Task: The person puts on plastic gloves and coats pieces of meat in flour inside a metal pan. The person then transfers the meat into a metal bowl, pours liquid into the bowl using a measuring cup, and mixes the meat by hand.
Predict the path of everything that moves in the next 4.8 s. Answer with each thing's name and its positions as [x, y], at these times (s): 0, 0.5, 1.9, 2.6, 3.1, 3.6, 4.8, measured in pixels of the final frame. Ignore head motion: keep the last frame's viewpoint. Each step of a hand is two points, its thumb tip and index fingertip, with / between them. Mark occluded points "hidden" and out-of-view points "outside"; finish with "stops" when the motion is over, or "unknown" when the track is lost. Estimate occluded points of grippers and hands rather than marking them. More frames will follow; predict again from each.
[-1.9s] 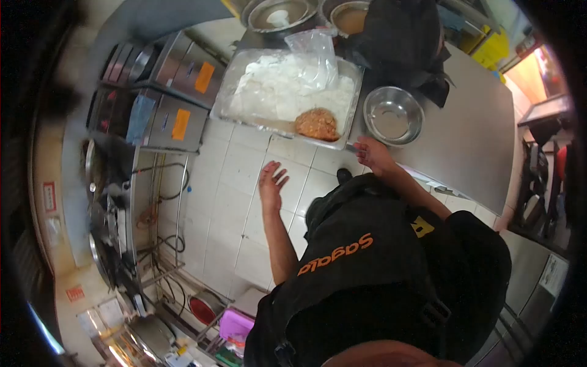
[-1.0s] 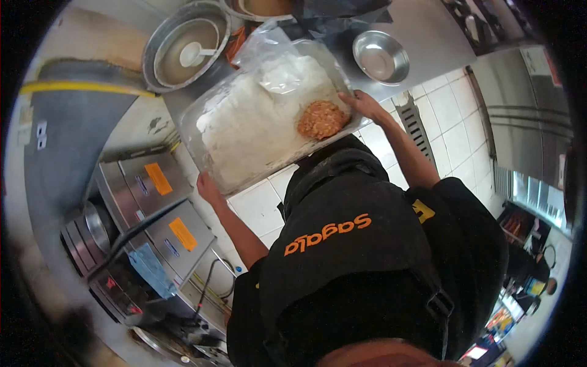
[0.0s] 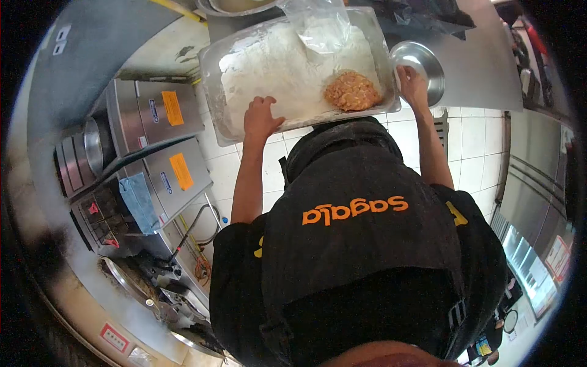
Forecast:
clear plastic bag of flour: [318, 24] [318, 24] [318, 24] [318, 24] [310, 21] [231, 39] [221, 49]
left hand: [279, 116]/[273, 104] [271, 82]/[270, 80] [303, 97]/[305, 93] [236, 115]/[224, 122] [226, 132]/[227, 133] [238, 130]/[240, 129] [250, 93]/[277, 74]
right hand: [400, 67]/[401, 68] [320, 75]/[314, 71] [284, 101]/[277, 85] [319, 37]/[328, 25] [317, 16]/[316, 17] [235, 39]/[235, 33] [306, 98]/[307, 93]

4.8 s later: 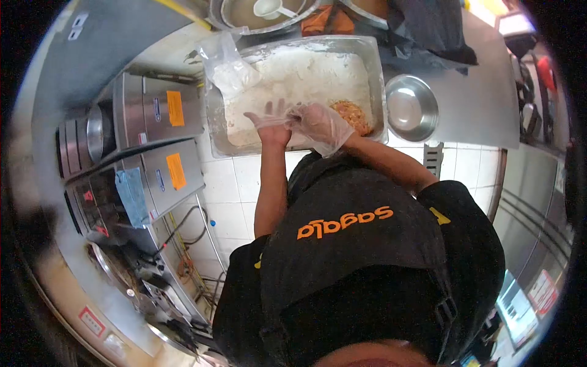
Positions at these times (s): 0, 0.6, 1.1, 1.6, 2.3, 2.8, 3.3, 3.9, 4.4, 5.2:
pile of meat pieces: [349, 118] [349, 118] [349, 118] [349, 118] [349, 118] [347, 125] [337, 120] [318, 86] [322, 89] [318, 80]
left hand: [245, 114]/[273, 98] [268, 96]/[245, 91] [284, 114]/[282, 100] [281, 90]/[278, 73] [307, 122]/[306, 116] [331, 109]/[323, 115] [330, 122]/[335, 111] [300, 85]/[297, 75] [285, 84]/[268, 77] [311, 76]/[311, 68]
right hand: [294, 127]/[295, 122] [304, 78]/[295, 64] [278, 78]/[272, 63] [304, 66]/[306, 55] [295, 105]/[299, 95] [347, 106]/[356, 102] [339, 106]/[342, 90] [331, 81]/[332, 72] [344, 81]/[350, 74] [325, 81]/[326, 65]

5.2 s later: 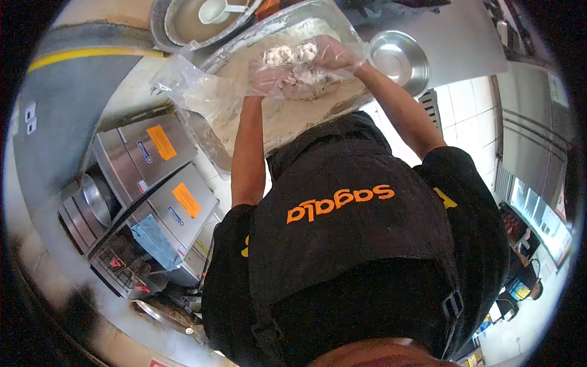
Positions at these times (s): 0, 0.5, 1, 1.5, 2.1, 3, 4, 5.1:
pile of meat pieces: [298, 67] [302, 71] [295, 72] [297, 64] [297, 68] [300, 82] [295, 78] [296, 75]
left hand: [289, 66]/[285, 58] [290, 84]/[281, 86] [292, 78]/[281, 69] [269, 52]/[266, 58] [290, 62]/[276, 51] [292, 87]/[295, 79] [297, 84]/[297, 87] [261, 60]/[263, 59]
right hand: [306, 66]/[300, 49] [321, 73]/[325, 69] [306, 86]/[301, 70] [314, 42]/[312, 42] [301, 67]/[303, 57] [298, 78]/[297, 71] [304, 82]/[304, 78] [298, 32]/[295, 32]

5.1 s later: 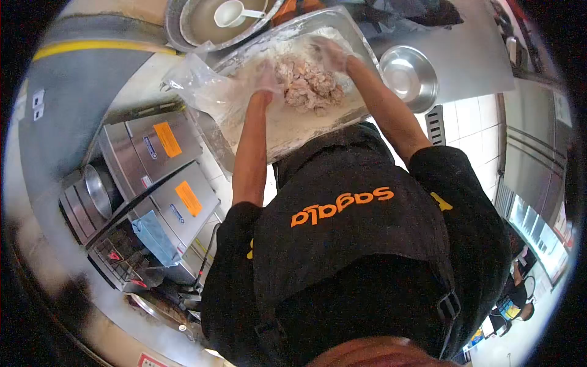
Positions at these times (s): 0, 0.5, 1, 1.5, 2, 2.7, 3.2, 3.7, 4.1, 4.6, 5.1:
pile of meat pieces: [307, 84] [309, 94] [302, 81] [301, 72] [294, 87] [298, 73] [293, 71] [297, 85] [294, 74] [293, 77] [302, 82]
left hand: [275, 66]/[276, 66] [294, 100]/[297, 88] [293, 94]/[279, 84] [299, 78]/[292, 70] [264, 100]/[255, 88] [293, 98]/[288, 89] [267, 74]/[255, 73] [285, 92]/[286, 83] [287, 93]/[278, 82] [280, 87]/[276, 75] [297, 99]/[297, 87]
right hand: [313, 42]/[309, 41] [317, 97]/[302, 78] [311, 82]/[315, 68] [313, 71]/[314, 68] [332, 75]/[330, 64] [325, 82]/[328, 70] [313, 44]/[321, 34] [306, 84]/[301, 64] [305, 71]/[304, 57] [313, 69]/[309, 50] [313, 84]/[307, 82]

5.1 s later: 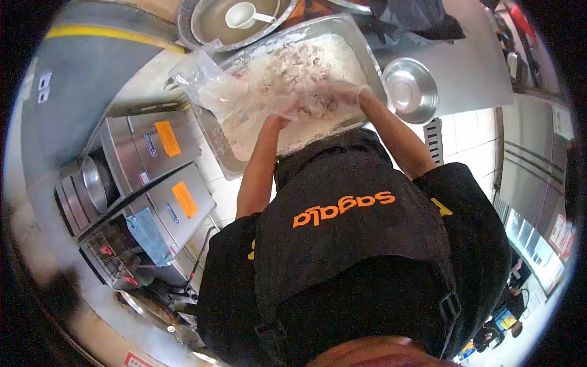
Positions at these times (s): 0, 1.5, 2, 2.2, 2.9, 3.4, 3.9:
pile of meat pieces: [306, 88] [307, 95] [300, 76] [303, 82] [309, 76] stops
left hand: [301, 104]/[302, 93] [297, 108]/[293, 91] [297, 85]/[294, 74] [298, 93]/[289, 72] [312, 102]/[311, 91] [302, 88]/[292, 78] [282, 119]/[272, 110]
right hand: [318, 90]/[312, 88] [315, 97]/[303, 77] [314, 76]/[315, 72] [320, 66]/[317, 58] [312, 98]/[311, 98] [327, 77]/[329, 73] [328, 101]/[323, 83]

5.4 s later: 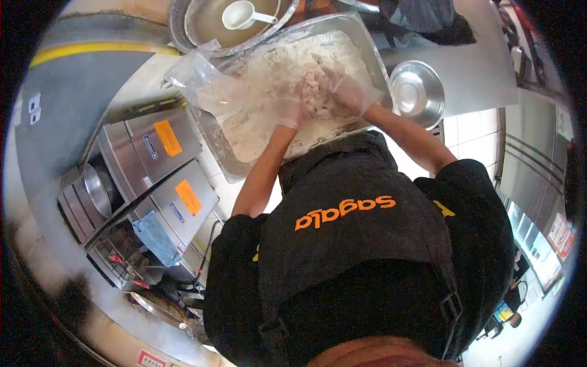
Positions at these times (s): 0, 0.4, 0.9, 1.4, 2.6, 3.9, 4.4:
pile of meat pieces: [316, 92] [312, 78] [316, 89] [312, 86] [310, 94] [303, 87] [308, 88]
left hand: [308, 101]/[303, 77] [303, 89]/[292, 76] [300, 92]/[291, 74] [277, 91]/[267, 86] [287, 97]/[275, 82] [272, 61]/[259, 65] [281, 59]/[272, 65]
right hand: [330, 93]/[320, 76] [318, 70]/[321, 57] [335, 84]/[333, 67] [348, 87]/[343, 70] [339, 95]/[330, 72] [294, 57]/[305, 37] [295, 64]/[297, 50]

